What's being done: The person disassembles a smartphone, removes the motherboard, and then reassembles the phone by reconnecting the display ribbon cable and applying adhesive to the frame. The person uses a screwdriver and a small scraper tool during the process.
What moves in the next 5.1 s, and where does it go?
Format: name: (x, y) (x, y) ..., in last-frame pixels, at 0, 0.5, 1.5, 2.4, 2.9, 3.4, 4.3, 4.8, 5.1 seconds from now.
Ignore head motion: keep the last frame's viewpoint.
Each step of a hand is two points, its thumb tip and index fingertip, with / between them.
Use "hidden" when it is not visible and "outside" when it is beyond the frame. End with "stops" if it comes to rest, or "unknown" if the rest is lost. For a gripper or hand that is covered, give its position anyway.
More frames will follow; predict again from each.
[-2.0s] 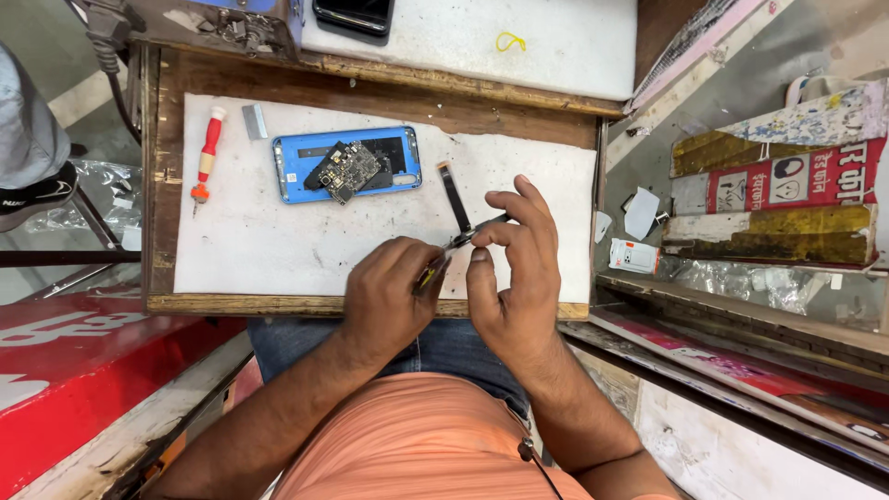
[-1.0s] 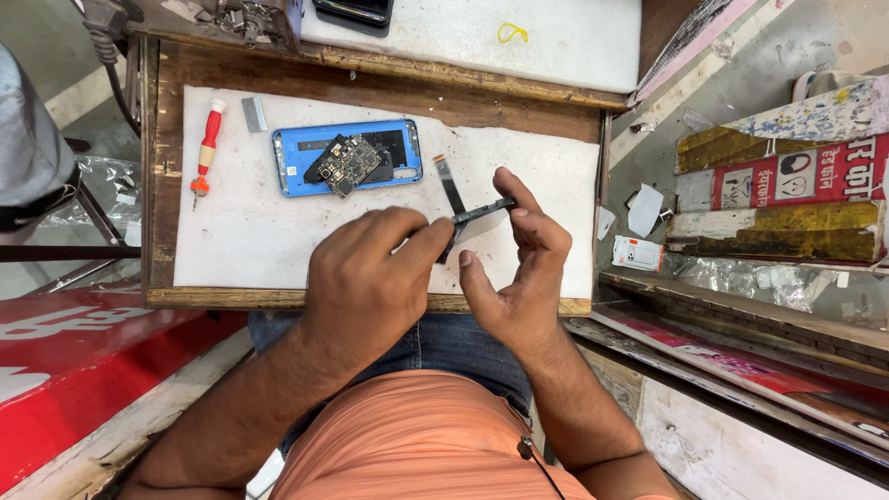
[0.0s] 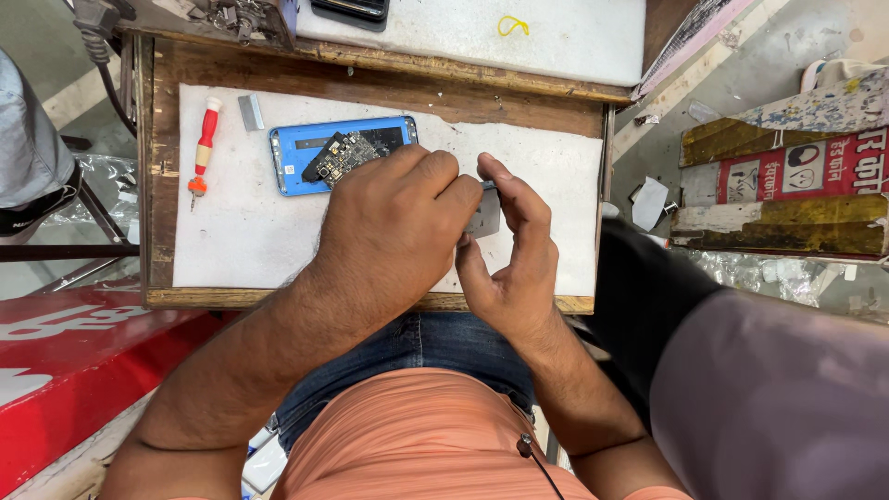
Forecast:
black phone frame with silver inner plate: (486, 187) (473, 196) hidden hidden (422, 181) (427, 178) (440, 181) (444, 181) (447, 179)
phone display panel with ribbon cable: (481, 212) (467, 223) (475, 235) (444, 208) (425, 191) (436, 195) (445, 200) stops
black pry card with red and yellow logo: hidden hidden hidden (400, 154) (440, 156) (467, 165) (483, 175) (488, 183) (494, 186)
left hand: (451, 211)/(455, 201) (432, 199)/(452, 188) (469, 198)/(463, 188) (460, 228)/(463, 206) (461, 246)/(474, 210) (482, 252)/(493, 216) (496, 253)/(500, 239) (495, 260)/(501, 243) (498, 260)/(506, 236)
right hand: (468, 234)/(502, 175) (519, 199)/(502, 152) (493, 169)/(434, 179) (450, 144)/(453, 134) (497, 161)/(460, 159) (474, 121)/(429, 178) (486, 129)/(437, 178) (477, 134)/(428, 173) (487, 149)/(434, 174)

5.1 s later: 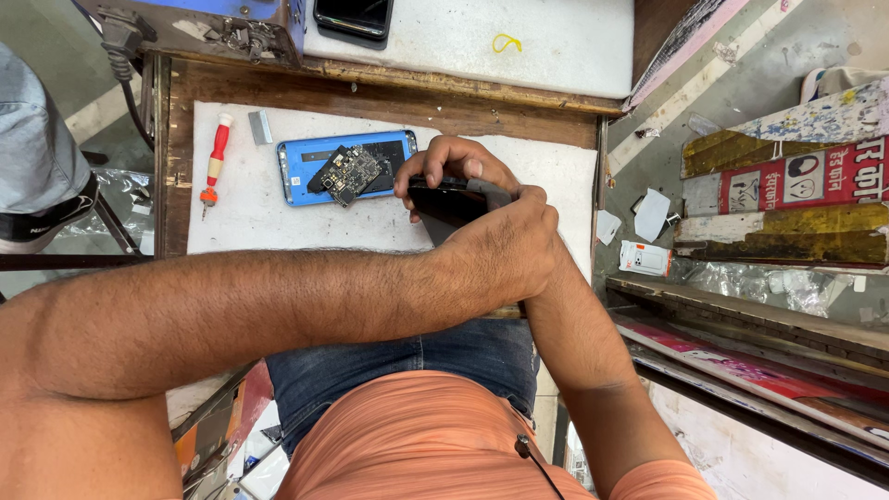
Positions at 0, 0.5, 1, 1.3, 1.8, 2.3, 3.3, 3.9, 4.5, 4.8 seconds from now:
black phone frame with silver inner plate: (444, 186) (447, 180) (451, 174) (454, 174) (455, 170) (458, 168) (469, 178) (495, 179) (500, 204) (501, 223)
phone display panel with ribbon cable: (447, 211) (449, 208) (452, 206) (455, 210) (456, 211) (456, 210) (466, 193) (482, 187) (493, 193) (494, 208)
black pry card with red and yellow logo: (492, 194) (496, 198) (497, 203) (500, 210) (502, 213) (498, 214) (508, 196) (343, 173) (394, 251) (404, 241)
left hand: (496, 266)/(504, 242) (488, 267)/(492, 252) (487, 271)/(493, 256) (495, 280)/(497, 263) (495, 289)/(495, 265) (493, 286)/(491, 264) (506, 273)/(513, 229) (334, 154)/(324, 114) (401, 248)/(386, 241) (397, 251)/(386, 247)
right hand: (482, 157)/(433, 182) (476, 150)/(440, 174) (475, 135)/(437, 162) (471, 126)/(433, 158) (480, 119)/(435, 151) (498, 124)/(432, 145) (508, 133)/(461, 136) (522, 151)/(503, 130) (524, 167)/(544, 179) (525, 200)/(545, 207)

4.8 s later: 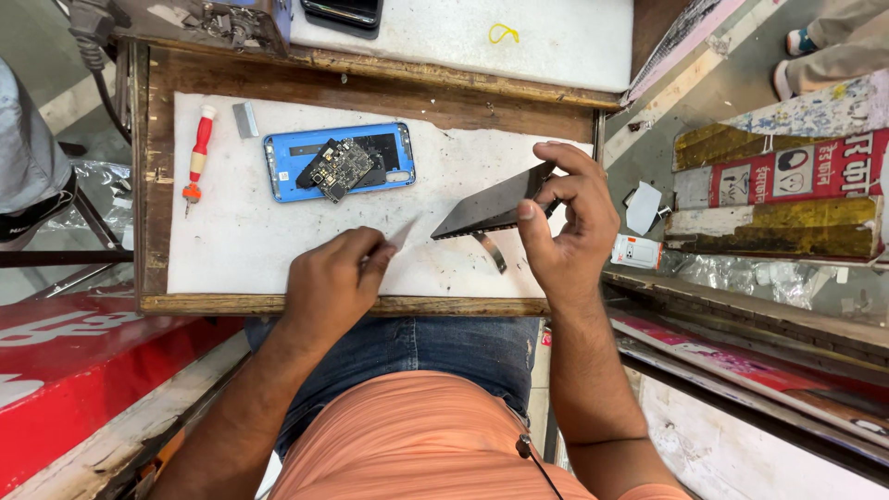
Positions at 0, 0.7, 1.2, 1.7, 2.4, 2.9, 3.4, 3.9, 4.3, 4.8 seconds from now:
black phone frame with silver inner plate: (497, 219) (496, 231) (487, 250) (491, 227) (494, 216) (504, 210) (522, 214) (530, 206) (528, 205) (515, 208)
phone display panel with ribbon cable: (490, 204) (489, 209) (475, 218) (474, 195) (467, 189) (461, 170) (354, 148) (347, 157) (360, 154) (457, 69)
black pry card with red and yellow logo: (397, 237) (439, 262) (439, 273) (423, 273) (272, 134) stops
left hand: (390, 248)/(379, 243) (443, 267)/(437, 249) (440, 268)/(437, 256) (410, 284)/(413, 265) (363, 223)/(336, 169) (435, 217)/(432, 201) (378, 207)/(376, 200) (342, 204)/(344, 176) (367, 223)/(360, 172) (457, 97)/(447, 55)
right hand: (522, 196)/(542, 203) (515, 216)/(536, 214) (473, 242)/(498, 236) (510, 228)/(514, 188) (511, 210)/(503, 167) (527, 201)/(509, 151) (573, 214)/(586, 160) (620, 183)/(614, 137) (618, 175)/(596, 138) (600, 164)/(579, 141)

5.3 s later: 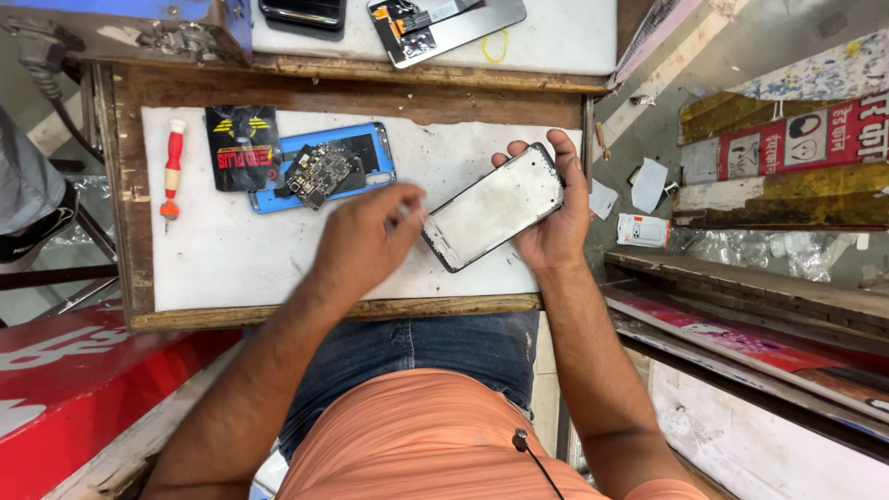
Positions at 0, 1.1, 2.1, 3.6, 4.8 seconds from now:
black phone frame with silver inner plate: (493, 208) (398, 238) stops
black pry card with red and yellow logo: (243, 147) (243, 147) (243, 147) (238, 114) (227, 115)
left hand: (423, 214)/(421, 194) (204, 94)/(203, 91) (217, 33)/(210, 45) (217, 158)/(207, 154) (422, 232)/(419, 225)
right hand: (574, 156)/(550, 137) (471, 206)/(475, 206) (479, 199)/(479, 208) (476, 211)/(469, 197) (458, 277)/(474, 194)

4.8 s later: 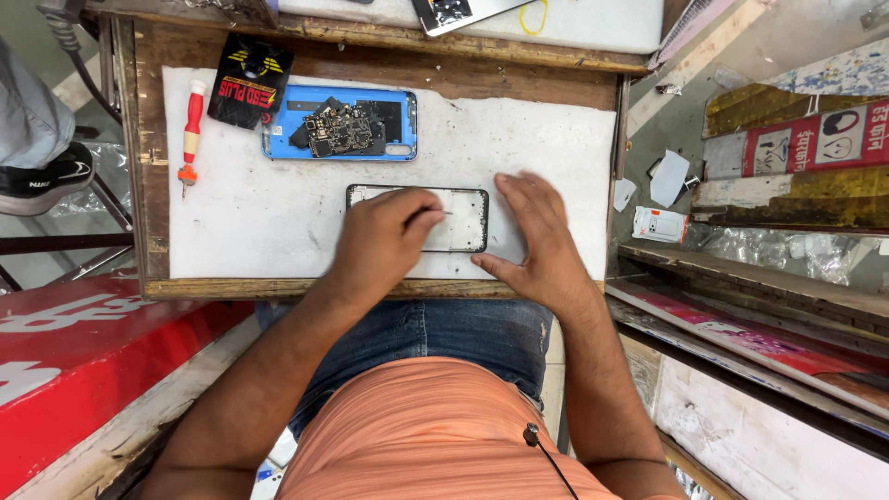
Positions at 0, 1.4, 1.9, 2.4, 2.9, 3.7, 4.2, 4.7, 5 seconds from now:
black phone frame with silver inner plate: (418, 219) (418, 219) (418, 219) (418, 219) (418, 219) (388, 224) stops
left hand: (441, 214)/(438, 206) (477, 220)/(480, 206) (477, 215)/(480, 204) (486, 210)/(480, 202) (484, 209)/(481, 200) (351, 195)/(341, 196) (328, 174)/(324, 176) (358, 188)/(355, 190) (361, 187)/(357, 189)
right hand: (474, 263)/(497, 177) (465, 268)/(486, 193) (466, 268)/(487, 194) (464, 266)/(489, 187) (462, 265)/(484, 191) (422, 292)/(459, 219) (425, 296)/(451, 223) stops

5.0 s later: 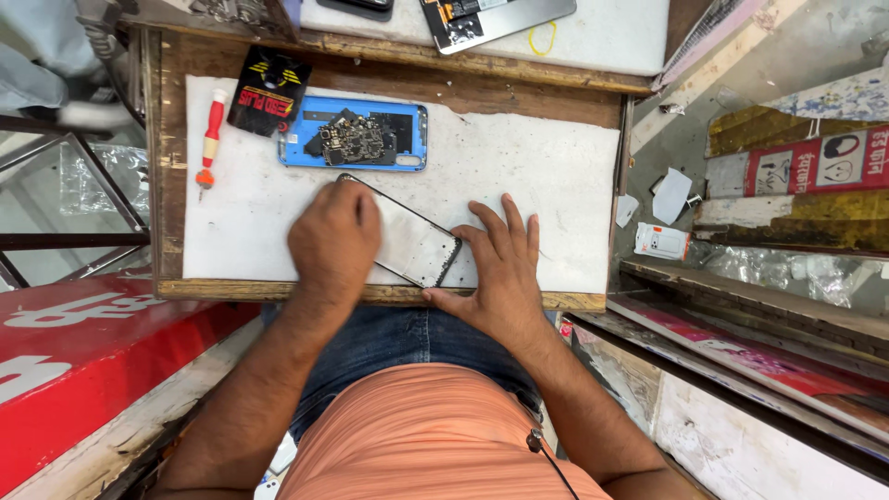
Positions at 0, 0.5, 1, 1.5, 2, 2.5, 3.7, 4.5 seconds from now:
left hand: (368, 195)/(365, 197) (403, 215)/(397, 217) (427, 226)/(420, 230) (443, 233)/(434, 238) (374, 191)/(366, 196) (441, 235)/(436, 233) (377, 194)/(369, 199) (413, 235)/(409, 232)
right hand: (429, 299)/(456, 233) (430, 295)/(456, 230) (435, 293)/(455, 230) (434, 291)/(457, 229) (429, 297)/(471, 239) (432, 298)/(470, 245) (431, 296)/(468, 244) (464, 265)/(472, 239)

